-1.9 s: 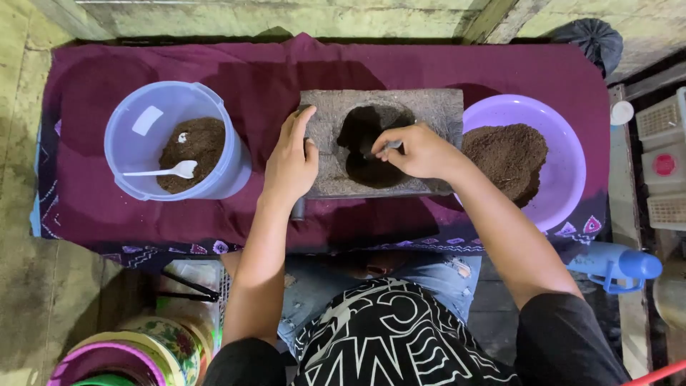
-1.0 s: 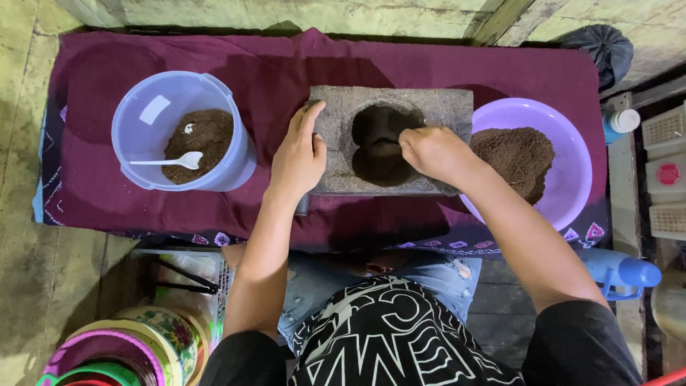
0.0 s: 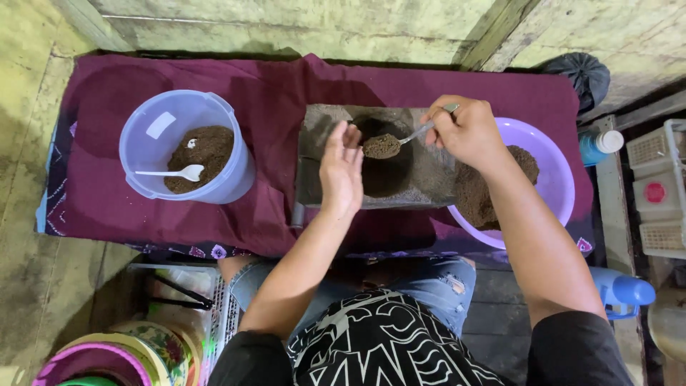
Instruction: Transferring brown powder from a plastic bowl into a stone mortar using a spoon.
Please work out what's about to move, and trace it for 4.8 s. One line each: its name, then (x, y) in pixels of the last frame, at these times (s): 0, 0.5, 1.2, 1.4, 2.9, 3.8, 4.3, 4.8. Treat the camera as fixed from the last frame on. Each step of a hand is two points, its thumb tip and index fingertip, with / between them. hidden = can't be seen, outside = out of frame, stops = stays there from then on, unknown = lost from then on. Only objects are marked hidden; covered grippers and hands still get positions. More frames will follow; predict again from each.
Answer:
metal spoon: (409, 137) (441, 132) (567, 184) (569, 160) (499, 176) (547, 196) (559, 183) (520, 204)
left hand: (338, 139)/(343, 120) (366, 130)/(402, 117) (517, 151)/(520, 145) (479, 143)/(478, 130) (457, 153)/(470, 130) (459, 154)/(470, 134) (457, 155)/(462, 145) (459, 157)/(469, 133)
right hand: (440, 114)/(425, 125) (474, 111)/(457, 120) (589, 187)/(577, 183) (574, 177)/(573, 167) (509, 186)/(507, 184) (553, 204)/(549, 207) (565, 199)/(563, 195) (531, 190)/(523, 206)

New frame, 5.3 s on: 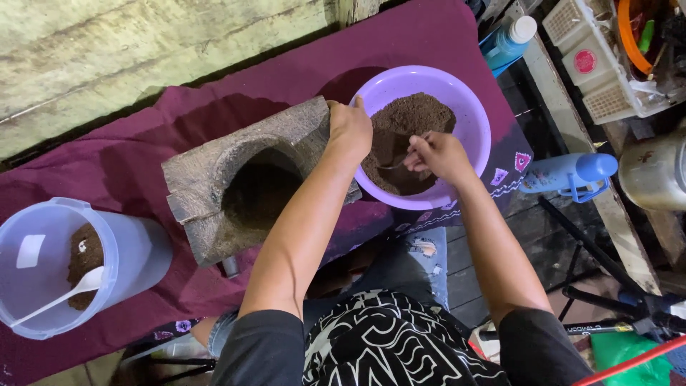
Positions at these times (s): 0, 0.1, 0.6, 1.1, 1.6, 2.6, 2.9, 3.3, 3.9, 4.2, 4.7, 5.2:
metal spoon: (405, 160) (404, 150) (454, 107) (409, 138) (396, 111) (437, 163) (423, 145) (417, 112) (458, 126) (435, 162) (454, 111) (455, 127)
left hand: (357, 137)/(361, 109) (356, 137)/(360, 110) (356, 136)/(359, 114) (357, 131)/(357, 106) (354, 123)/(355, 103) (358, 103)/(358, 104) stops
right hand: (413, 137)/(410, 151) (418, 123)/(415, 137) (481, 92)/(468, 103) (425, 137)/(420, 133) (399, 119)/(393, 121) (441, 171)/(441, 171) (430, 139)/(428, 140) (421, 117)/(419, 114) (464, 139)/(462, 132) (444, 168)/(440, 165) (457, 119)/(454, 111) (464, 136)/(463, 132)

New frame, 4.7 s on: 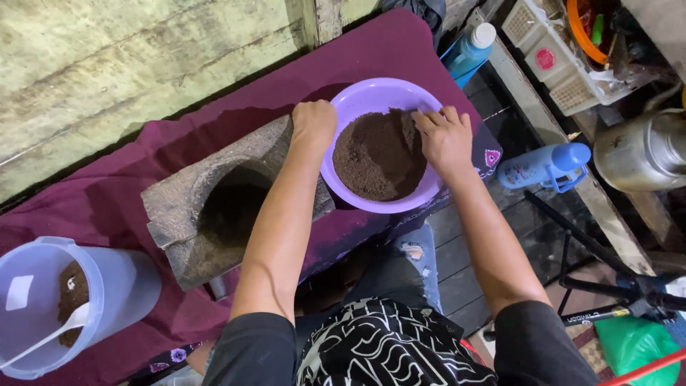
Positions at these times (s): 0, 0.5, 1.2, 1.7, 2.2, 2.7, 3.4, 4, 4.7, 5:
metal spoon: (414, 116) (419, 131) (392, 130) (424, 124) (354, 134) (225, 221) (194, 193) (253, 198) (253, 213) (235, 192)
left hand: (322, 121)/(324, 127) (323, 118)/(325, 124) (323, 117)/(326, 122) (320, 119)/(321, 111) (223, 228)/(215, 203) (179, 253)/(182, 229) (184, 254)/(186, 231) (185, 253)/(187, 230) (189, 253)/(189, 230) (171, 238)/(163, 213)
right hand: (418, 123)/(414, 116) (428, 138)/(427, 135) (401, 135)/(396, 130) (441, 134)/(432, 127) (379, 132)/(361, 127) (228, 220)/(223, 234) (211, 190)/(201, 189) (263, 196)/(265, 194) (259, 195)/(258, 205) (241, 171)/(240, 183)

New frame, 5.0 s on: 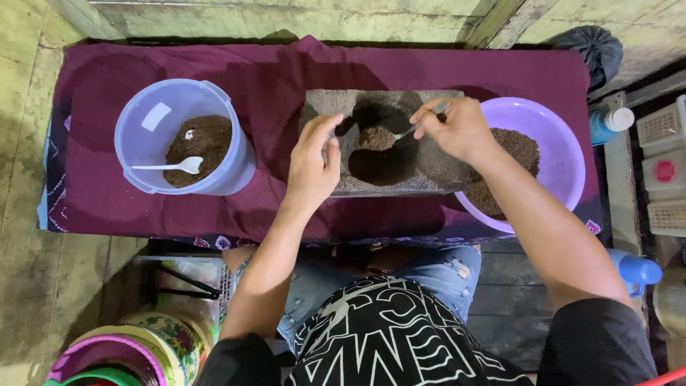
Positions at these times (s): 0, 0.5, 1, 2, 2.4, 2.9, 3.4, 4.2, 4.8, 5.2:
metal spoon: (405, 132) (428, 122) (564, 132) (550, 164) (517, 145) (550, 187) (538, 186) (488, 181) (580, 167) (555, 139)
left hand: (332, 141)/(344, 116) (354, 116)/(391, 107) (460, 104)/(508, 111) (463, 138)/(462, 139) (465, 135)/(464, 137) (461, 136)/(459, 140) stops
right hand: (424, 118)/(415, 127) (452, 105)/(441, 117) (597, 118)/(575, 128) (559, 173)/(558, 172) (524, 156)/(513, 149) (560, 194)/(557, 196) (555, 173)/(544, 180) (498, 169)/(489, 175) (589, 170)/(585, 161) (556, 142)/(559, 134)

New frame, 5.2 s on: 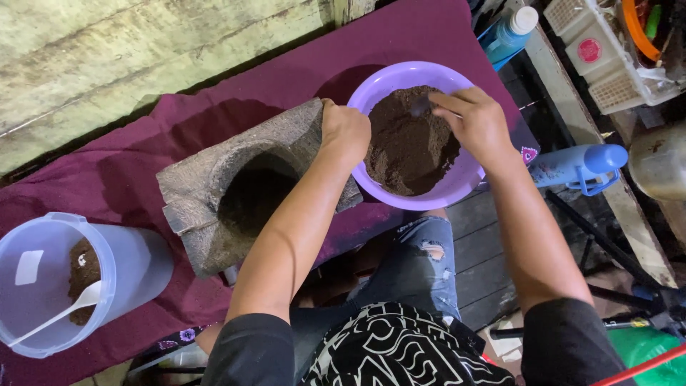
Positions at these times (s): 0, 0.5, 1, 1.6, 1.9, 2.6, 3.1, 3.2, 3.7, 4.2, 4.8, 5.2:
metal spoon: (431, 104) (446, 166) (420, 140) (435, 127) (442, 102) (437, 165) (411, 178) (424, 155) (444, 146) (439, 90) (208, 178) (221, 189)
left hand: (351, 137)/(350, 142) (351, 138)/(352, 138) (353, 134)/(354, 135) (355, 132)/(354, 135) (355, 133)/(354, 136) (356, 132)/(355, 136) (355, 132)/(353, 136) (354, 133)/(353, 137) (353, 132)/(350, 135) (280, 173)/(278, 155) (199, 219)/(198, 201) (201, 224)/(204, 204)
right hand: (433, 106)/(432, 97) (451, 175)/(452, 175) (418, 155)/(416, 150) (447, 127)/(444, 125) (450, 106)/(446, 101) (454, 173)/(446, 168) (413, 159)/(415, 163) (431, 136)/(429, 142) (464, 125)/(456, 137) (471, 103)/(455, 90) (231, 181)/(214, 183) (259, 175)/(246, 173)

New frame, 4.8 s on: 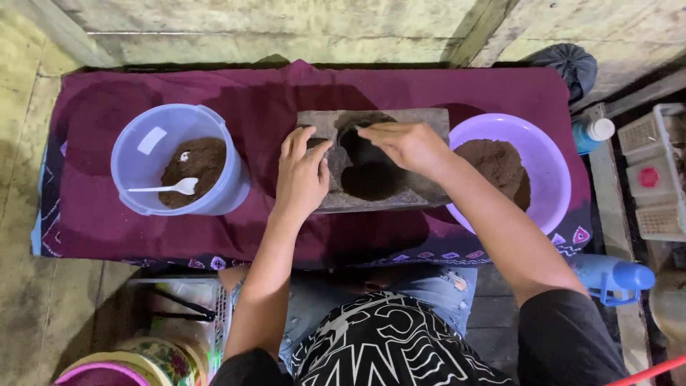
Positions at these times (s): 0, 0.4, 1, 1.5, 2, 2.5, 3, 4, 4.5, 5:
metal spoon: (359, 129) (365, 141) (373, 160) (364, 183) (372, 174) (373, 144) (375, 153) (388, 182) (397, 148) (456, 144)
left hand: (322, 160)/(329, 145) (319, 165)/(329, 150) (319, 167)/(329, 153) (318, 170)/(329, 153) (318, 170)/(330, 154) (318, 170)/(330, 155) (319, 170)/(330, 155) (324, 162)/(333, 147) (332, 136)/(340, 121) (386, 129)/(429, 122)
right hand: (375, 138)/(361, 135) (381, 147)/(370, 141) (379, 168)/(363, 157) (378, 178)/(367, 181) (386, 166)/(377, 173) (388, 145)/(372, 137) (397, 158)/(393, 158) (407, 173)/(397, 180) (419, 135)/(408, 147) (487, 131)/(465, 146)

